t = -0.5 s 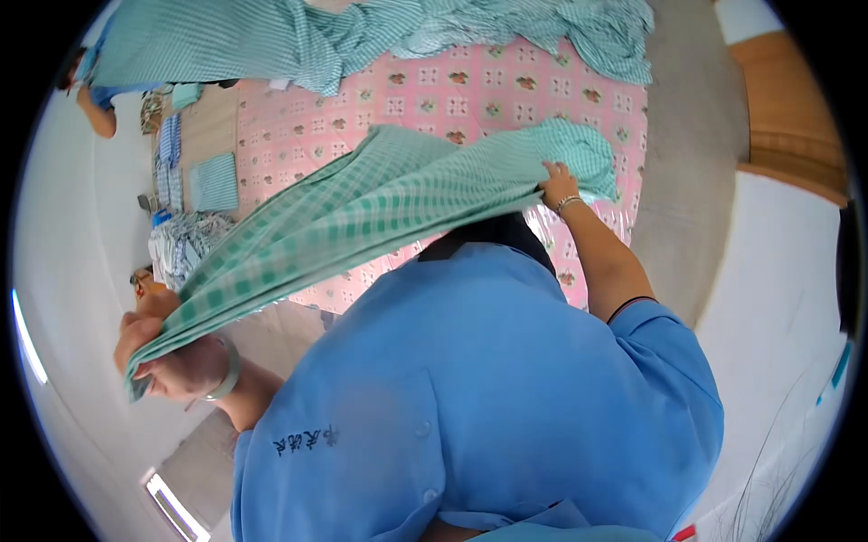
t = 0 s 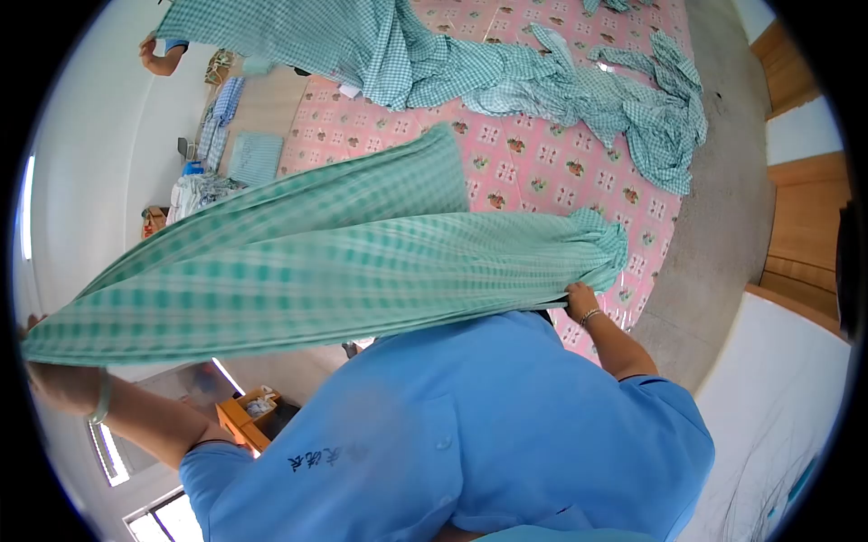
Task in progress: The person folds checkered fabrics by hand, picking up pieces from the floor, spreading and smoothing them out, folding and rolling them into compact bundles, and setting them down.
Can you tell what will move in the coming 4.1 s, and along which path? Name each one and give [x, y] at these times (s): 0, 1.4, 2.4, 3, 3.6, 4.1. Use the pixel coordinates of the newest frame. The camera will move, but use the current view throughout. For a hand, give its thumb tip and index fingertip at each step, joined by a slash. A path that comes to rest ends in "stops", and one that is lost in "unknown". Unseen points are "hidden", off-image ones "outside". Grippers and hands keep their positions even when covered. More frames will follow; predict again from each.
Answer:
green and white checkered sheet: [366, 264] [418, 176] [420, 253] [447, 241] [448, 255] [307, 253]
right hand: [565, 303]/[566, 295] [673, 303]/[674, 306] [514, 227]/[513, 224] [481, 206]/[481, 204] [452, 262]/[451, 259] [291, 294]/[284, 292]

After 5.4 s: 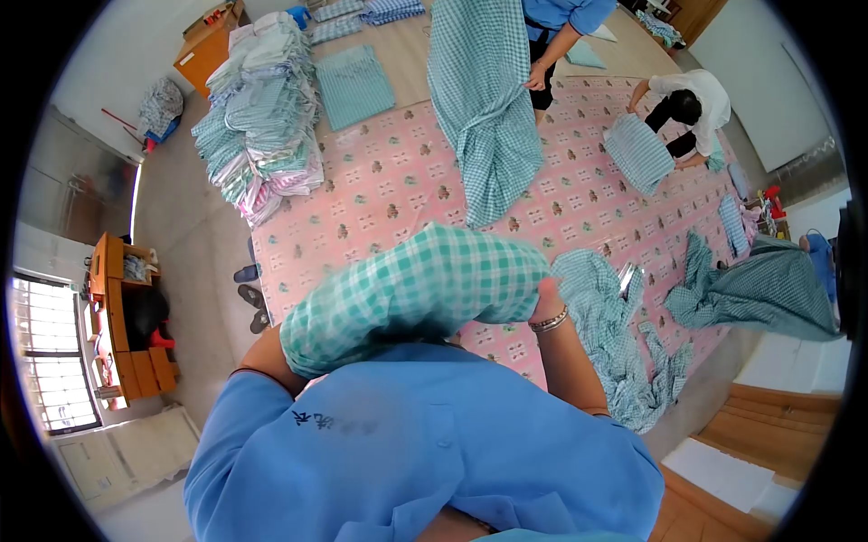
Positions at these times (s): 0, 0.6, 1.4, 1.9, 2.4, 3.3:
green and white checkered sheet: [414, 285] [385, 132] [358, 15] [366, 11] outside outside
left hand: [410, 265]/[427, 261] [283, 114]/[305, 116] [283, 30]/[289, 34] [309, 25]/[318, 30] outside outside
right hand: [532, 280]/[505, 258] [465, 103]/[462, 99] outside outside outside outside

